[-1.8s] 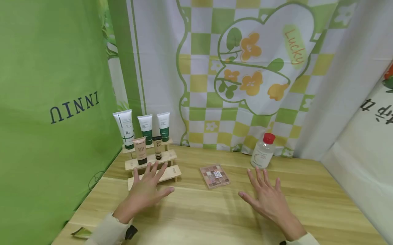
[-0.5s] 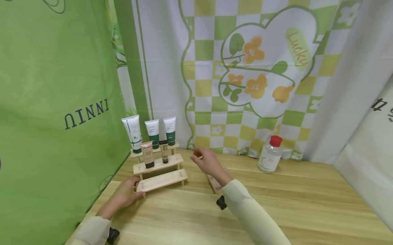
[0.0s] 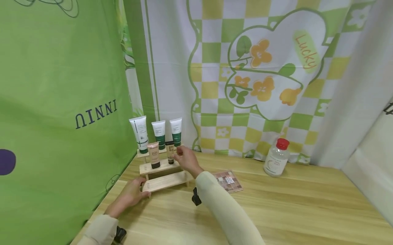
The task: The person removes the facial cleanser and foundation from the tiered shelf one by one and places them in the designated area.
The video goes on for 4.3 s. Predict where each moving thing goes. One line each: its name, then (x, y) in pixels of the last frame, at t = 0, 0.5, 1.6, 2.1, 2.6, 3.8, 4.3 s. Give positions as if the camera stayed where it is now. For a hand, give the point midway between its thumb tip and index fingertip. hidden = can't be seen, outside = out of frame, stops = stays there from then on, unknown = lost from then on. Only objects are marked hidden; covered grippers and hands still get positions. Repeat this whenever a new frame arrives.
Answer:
slim gold foundation tube with black cap: (170, 152) (170, 152) (180, 215) (179, 226) stops
right hand: (177, 151) (174, 156) (184, 213) (184, 226) (184, 227) (179, 159) (162, 152)

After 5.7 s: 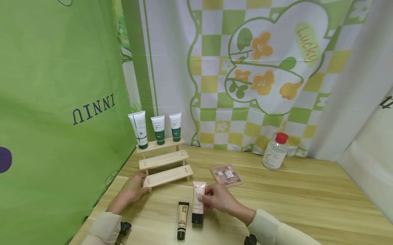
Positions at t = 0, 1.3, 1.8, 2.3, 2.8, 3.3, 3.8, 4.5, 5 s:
pink BB cream tube: (198, 202) (195, 219) stops
white and green cleanser tube: (176, 127) (176, 127) (176, 127) (176, 127) (176, 127) (186, 119) (209, 177) (211, 214) (210, 214)
right hand: (203, 198) (201, 208) (200, 150) (183, 126) (178, 126) (189, 120) (210, 174) (214, 207) (213, 208)

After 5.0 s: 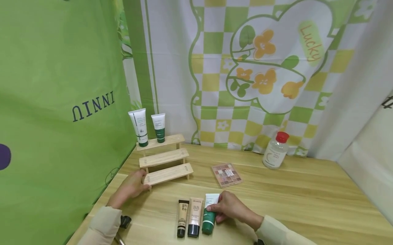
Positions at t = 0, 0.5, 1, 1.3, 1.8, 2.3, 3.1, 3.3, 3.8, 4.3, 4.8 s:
white and green cleanser tube: (159, 128) (159, 128) (159, 128) (159, 128) (159, 128) (159, 128) (168, 130) (180, 144) (232, 184) (228, 210) (224, 212)
right hand: (214, 207) (214, 206) (218, 199) (217, 173) (186, 140) (168, 128) (172, 133) (182, 148) (232, 183) (233, 202) (229, 210)

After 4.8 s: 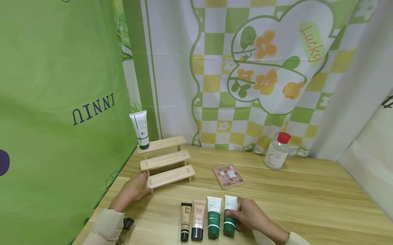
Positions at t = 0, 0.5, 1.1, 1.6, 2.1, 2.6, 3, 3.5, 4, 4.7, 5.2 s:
white and green cleanser tube: (230, 216) (229, 216) (234, 209) stops
large white cleanser tube with green cap: (141, 129) (141, 129) (141, 129) (141, 129) (141, 129) (141, 130) (140, 130) (153, 126) (205, 155) (251, 212) (249, 217)
right hand: (232, 212) (231, 212) (233, 188) (183, 145) (152, 133) (148, 134) (143, 137) (153, 136) (203, 160) (249, 212) (246, 212)

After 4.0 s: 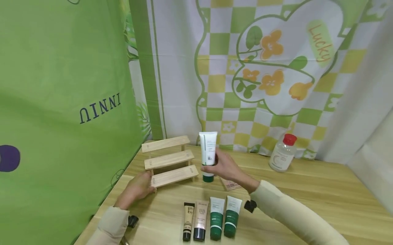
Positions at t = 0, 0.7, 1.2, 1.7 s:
large white cleanser tube with green cap: (208, 156) (254, 214) (251, 219) (251, 218)
right hand: (206, 160) (252, 215) (250, 214) (256, 210)

